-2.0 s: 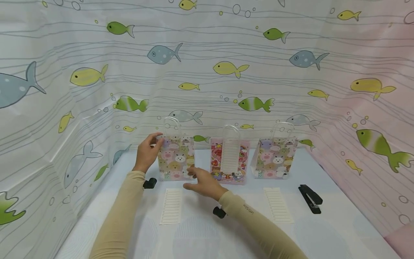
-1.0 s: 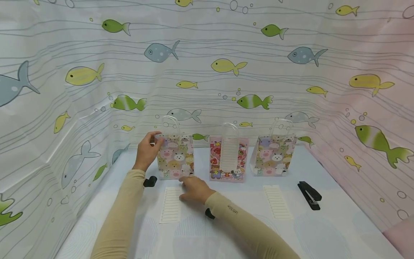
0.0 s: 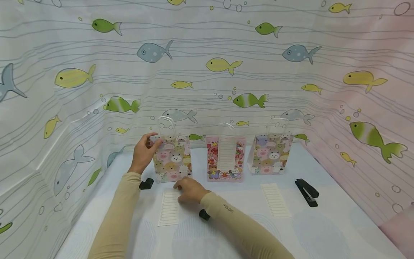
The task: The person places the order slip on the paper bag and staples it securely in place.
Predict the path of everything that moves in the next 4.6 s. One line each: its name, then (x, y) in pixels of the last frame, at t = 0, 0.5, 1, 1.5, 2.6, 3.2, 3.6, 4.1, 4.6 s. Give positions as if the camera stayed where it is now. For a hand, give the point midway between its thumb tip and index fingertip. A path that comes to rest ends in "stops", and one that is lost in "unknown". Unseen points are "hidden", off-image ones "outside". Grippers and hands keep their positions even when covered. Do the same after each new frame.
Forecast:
pastel animal-print paper bag: (173, 158) (172, 159) (172, 161) (174, 164) stops
white lined order slip: (169, 206) (168, 207) (168, 183) (170, 168) (171, 162) (172, 161) stops
left hand: (155, 137) (155, 139) (156, 140) (159, 142) (161, 146) stops
right hand: (173, 195) (170, 191) (168, 171) (171, 158) (173, 146) stops

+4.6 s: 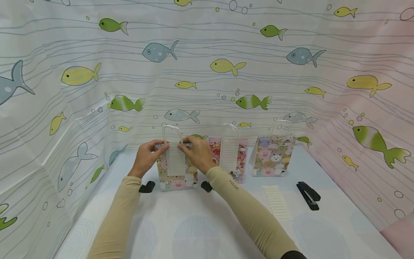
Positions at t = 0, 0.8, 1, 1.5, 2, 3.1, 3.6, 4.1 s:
right hand: (176, 144) (179, 139) (180, 139) (185, 157) (214, 162) (272, 157) (298, 163) (308, 179)

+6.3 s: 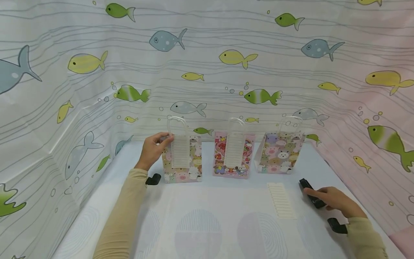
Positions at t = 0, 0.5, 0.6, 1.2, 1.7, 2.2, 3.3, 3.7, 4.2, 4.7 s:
black stapler: (312, 194) (306, 183) (305, 180) (292, 171) (283, 161) (269, 150) (225, 116) (211, 113) (198, 110) (191, 110)
right hand: (311, 194) (309, 186) (309, 183) (294, 176) (282, 168) (267, 156) (220, 123) (206, 120) (192, 115) (186, 114)

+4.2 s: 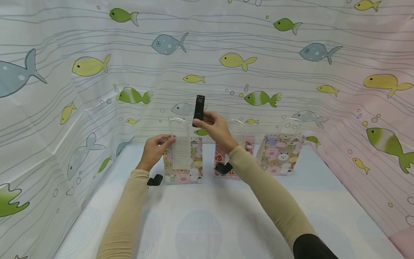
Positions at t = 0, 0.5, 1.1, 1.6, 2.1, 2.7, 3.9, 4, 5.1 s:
black stapler: (199, 111) (192, 112) (181, 121) (180, 123) (178, 125) (177, 128) stops
right hand: (193, 117) (187, 116) (178, 126) (176, 131) (175, 132) (174, 136) stops

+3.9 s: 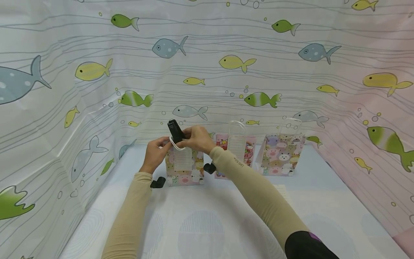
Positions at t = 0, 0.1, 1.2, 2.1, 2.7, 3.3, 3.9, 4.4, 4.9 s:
black stapler: (177, 133) (176, 133) (179, 132) (179, 132) (179, 133) (179, 133) (179, 134) (179, 134) (181, 123)
right hand: (173, 140) (173, 141) (175, 140) (176, 140) (176, 141) (177, 142) (176, 144) (176, 142) (178, 131)

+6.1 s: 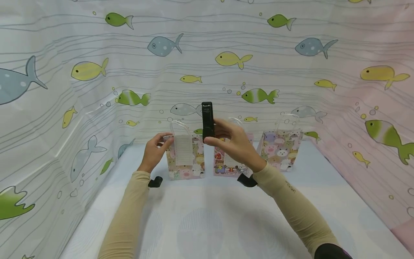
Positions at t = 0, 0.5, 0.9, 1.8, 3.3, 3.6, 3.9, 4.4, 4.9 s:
black stapler: (208, 122) (246, 139) (278, 150) (321, 179) (315, 191) stops
left hand: (168, 137) (167, 137) (168, 137) (166, 138) (151, 133) (150, 131) (185, 139) (247, 156) (259, 144)
right hand: (202, 131) (242, 146) (275, 156) (322, 180) (318, 183) (312, 177) (294, 176) (273, 182) (273, 186)

